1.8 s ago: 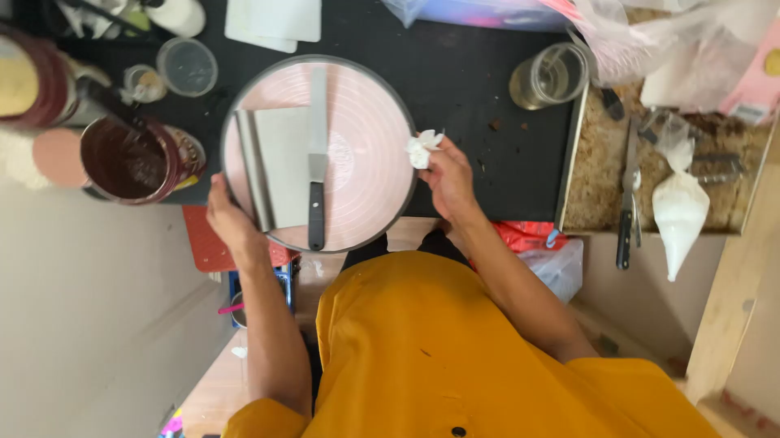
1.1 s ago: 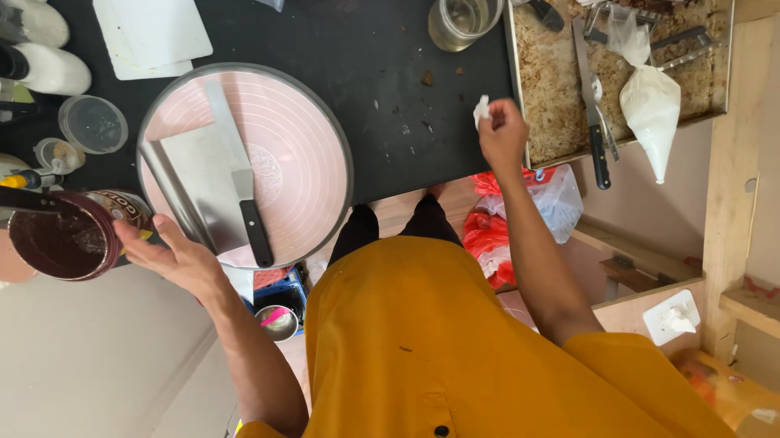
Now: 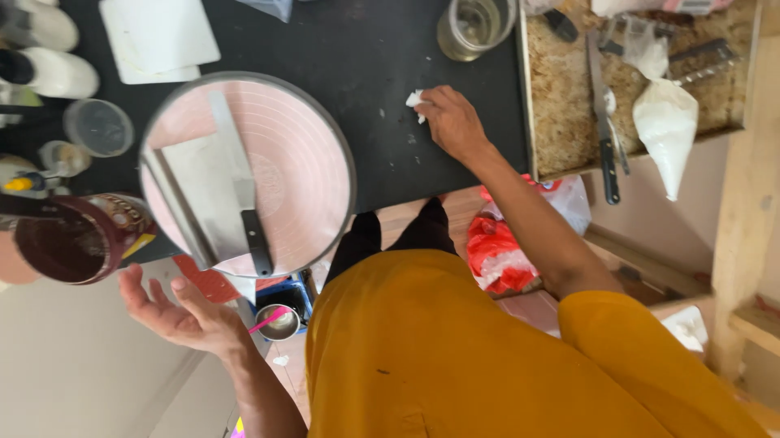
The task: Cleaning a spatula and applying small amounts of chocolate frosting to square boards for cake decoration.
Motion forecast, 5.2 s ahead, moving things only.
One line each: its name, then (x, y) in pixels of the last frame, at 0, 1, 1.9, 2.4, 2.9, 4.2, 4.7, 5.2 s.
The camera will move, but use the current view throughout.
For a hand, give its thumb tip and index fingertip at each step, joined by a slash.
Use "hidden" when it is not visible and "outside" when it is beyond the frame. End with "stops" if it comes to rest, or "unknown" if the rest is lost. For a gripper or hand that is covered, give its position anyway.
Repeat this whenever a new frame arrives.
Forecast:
small crumpled tissue: (416, 103) (446, 105) stops
clear plastic lid: (99, 128) (135, 97) (441, 96) (480, 25) (472, 28) (469, 44) (467, 43) (464, 39)
clear plastic jar: (474, 26) (474, 26) (474, 26) (474, 26) (457, 26) (465, 43) stops
left hand: (174, 279)/(129, 271) (163, 114)/(157, 109) (424, 137)/(425, 129) (442, 84)/(422, 31) (469, 70)/outside (461, 82)/outside stops
right hand: (428, 113)/(418, 108) (464, 153)/(463, 137) (434, 132)/(451, 70) (458, 58)/outside (449, 61)/outside (489, 69)/outside (479, 72)/outside (451, 79)/(495, 4)

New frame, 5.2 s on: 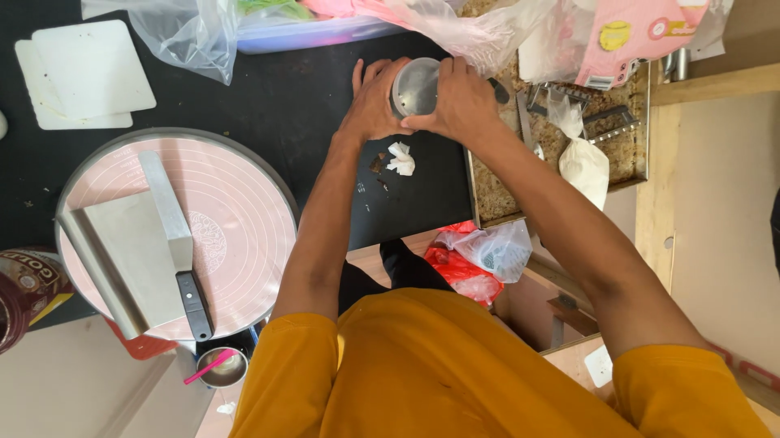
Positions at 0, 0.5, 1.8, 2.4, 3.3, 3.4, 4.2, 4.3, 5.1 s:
clear plastic lid: (419, 89) (416, 93) (409, 83) (431, 49) stops
clear plastic jar: (416, 94) (413, 97) (411, 90) (391, 72) (391, 72) (391, 72) (391, 72) (391, 72) (418, 56)
pink tissue pack: (634, 34) (634, 34) (634, 34) (634, 34) outside outside outside stops
white tissue sheet: hidden hidden hidden hidden hidden hidden (479, 137) (410, 99) (455, 70)
left hand: (413, 134)/(409, 62) (416, 132)/(403, 61) (418, 119)/(397, 61) (408, 116)/(362, 48) (446, 157)/(409, 121) (450, 157)/(417, 119) (456, 124)/(456, 129) (409, 98)/(395, 102) (450, 116)/(478, 89)
right hand: (408, 131)/(444, 67) (416, 134)/(429, 52) (396, 114)/(425, 34) (484, 79)/(497, 59) outside outside (539, 152)/(534, 142) (530, 139)/(526, 127) (472, 109)/(460, 78)

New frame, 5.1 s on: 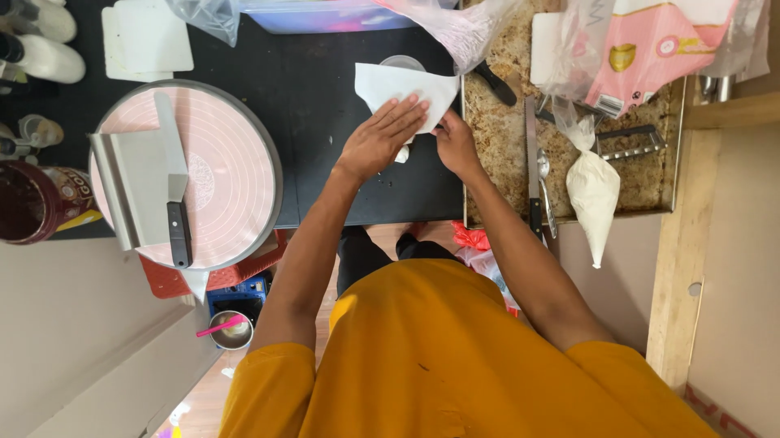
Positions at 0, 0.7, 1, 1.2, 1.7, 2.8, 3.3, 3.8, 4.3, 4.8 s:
white tissue sheet: (406, 92) (397, 62) (414, 92) (351, 85) (381, 195) (364, 183) (148, 206) outside hidden hidden
Goldenfil tub lid: hidden hidden hidden hidden hidden hidden hidden hidden (108, 304) (118, 268)
chocolate-smeared offset spatula: hidden hidden hidden hidden (29, 162) (29, 162) (29, 162) (29, 162) (56, 177) (91, 211)
left hand: (400, 135)/(426, 114) (417, 99)/(390, 69) (391, 117)/(408, 85) (354, 122)/(344, 92) (358, 197)/(379, 191) (34, 277)/(43, 267) outside unknown
right hand: (439, 129)/(428, 98) (441, 114)/(434, 63) (448, 111)/(437, 64) (449, 112)/(448, 70) (392, 192)/(381, 179) (344, 154)/(346, 148) (114, 180)/(126, 180) outside (10, 209)/outside (63, 239)/(39, 233)

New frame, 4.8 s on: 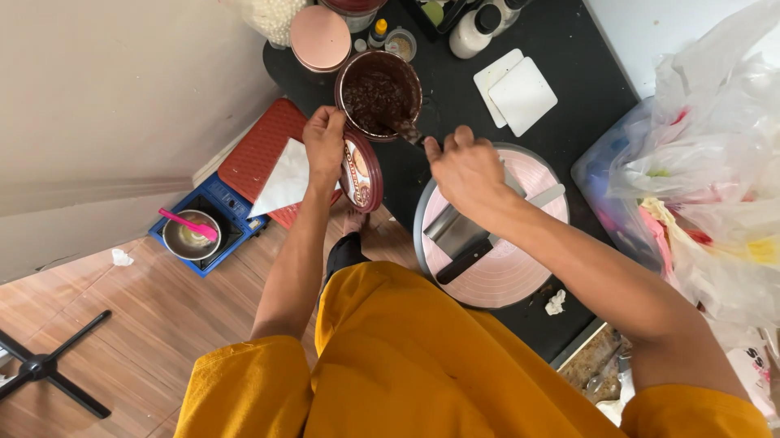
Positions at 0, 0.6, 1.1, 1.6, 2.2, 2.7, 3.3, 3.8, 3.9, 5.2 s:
white tissue sheet: hidden hidden hidden (514, 152) (516, 180) (564, 197) (519, 229) (501, 247) (503, 252) (505, 255)
Goldenfil tub lid: (360, 172) (367, 183) (360, 180) (367, 182) (375, 173) (376, 172) (365, 158) (390, 76) (391, 74) (395, 83)
chocolate-smeared offset spatula: (417, 137) (456, 165) (481, 160) (428, 109) (432, 128) (472, 142) (488, 122) (502, 144) (508, 148) (518, 159)
left hand: (340, 111)/(345, 118) (348, 121)/(354, 128) (335, 120)/(341, 126) (339, 121)/(344, 127) (337, 118)/(343, 124) (337, 117)/(344, 123) (323, 112)/(326, 118) (391, 33)/(375, 25) (395, 31)/(375, 24) (371, 93)/(357, 109)
right hand: (451, 165)/(434, 138) (509, 199)/(490, 171) (543, 195)/(522, 168) (465, 110)/(465, 122) (473, 135)/(469, 143) (520, 152)/(515, 159) (528, 178)/(513, 176) (528, 198)/(505, 193) (532, 205)/(509, 198) (537, 214)/(516, 204)

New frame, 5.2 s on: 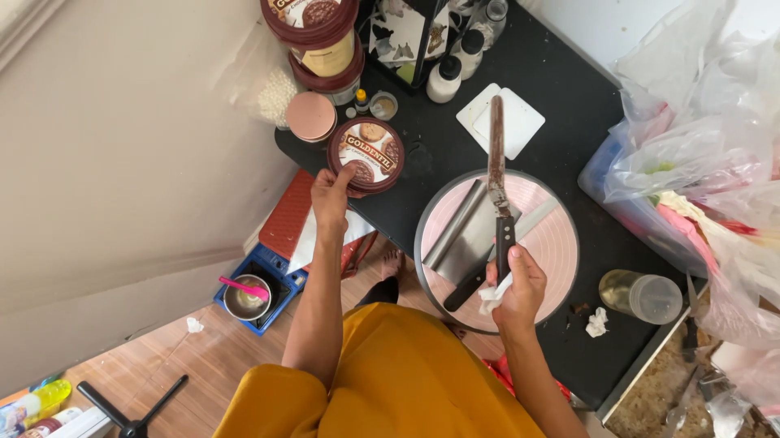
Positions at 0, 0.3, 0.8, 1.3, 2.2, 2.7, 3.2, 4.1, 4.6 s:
white tissue sheet: (494, 296) (501, 297) (496, 297) (494, 296) (287, 80) (337, 128) (382, 170) (492, 269) (536, 246)
chocolate spread tub: (367, 158) (325, 119) outside (326, 7) hidden hidden hidden hidden hidden
Goldenfil tub lid: (367, 153) (326, 113) hidden hidden hidden hidden hidden hidden hidden
chocolate-smeared offset spatula: (498, 195) (515, 194) (514, 197) (502, 195) (248, 4) hidden hidden hidden hidden
left hand: (348, 166)/(338, 182) (291, 132)/(291, 137) outside outside (240, 187)/(281, 199) (311, 260)/(335, 265) (325, 269)/(348, 278) (351, 163)/(358, 155) (514, 244)/(538, 229)
right hand: (516, 250)/(497, 242) (527, 251)/(507, 243) (526, 254)/(506, 243) (518, 251)/(498, 243) outside unknown

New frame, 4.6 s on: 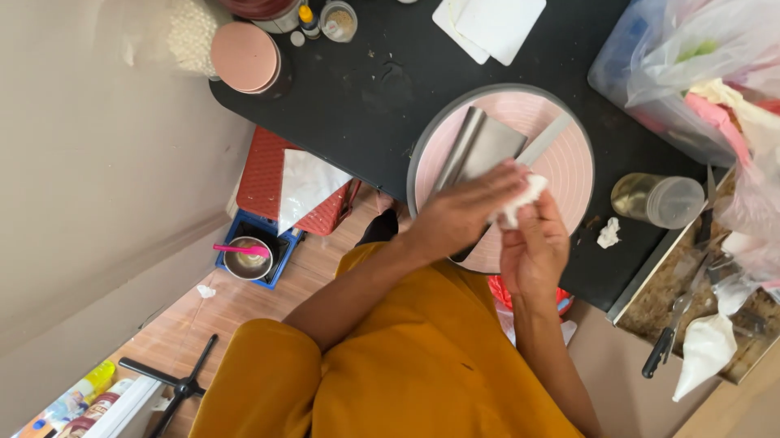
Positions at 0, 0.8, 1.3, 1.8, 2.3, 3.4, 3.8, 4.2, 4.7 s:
pink cake turntable: (501, 178) (501, 178) (501, 178) (494, 179) (493, 181) (390, 123) (400, 109) stops
white tissue sheet: (520, 198) (438, 86) (363, 74) (321, 85) (398, 61) (429, 167) (512, 119) (521, 166) (466, 199)
left hand: (494, 203)/(519, 182) (423, 112)/(439, 84) (362, 91)/(363, 86) (315, 98)/(314, 80) (395, 83)/(400, 68) (416, 186)/(427, 175) (512, 139)/(514, 122) (510, 174)/(517, 164) (457, 206)/(461, 197)
right hand: (527, 212)/(530, 186) (565, 236)/(552, 217) (591, 252)/(592, 237) (556, 242)/(559, 226) (570, 229)/(551, 213) (480, 170)/(446, 160) (561, 259)/(547, 248) (545, 150)/(553, 130) (478, 81)/outside

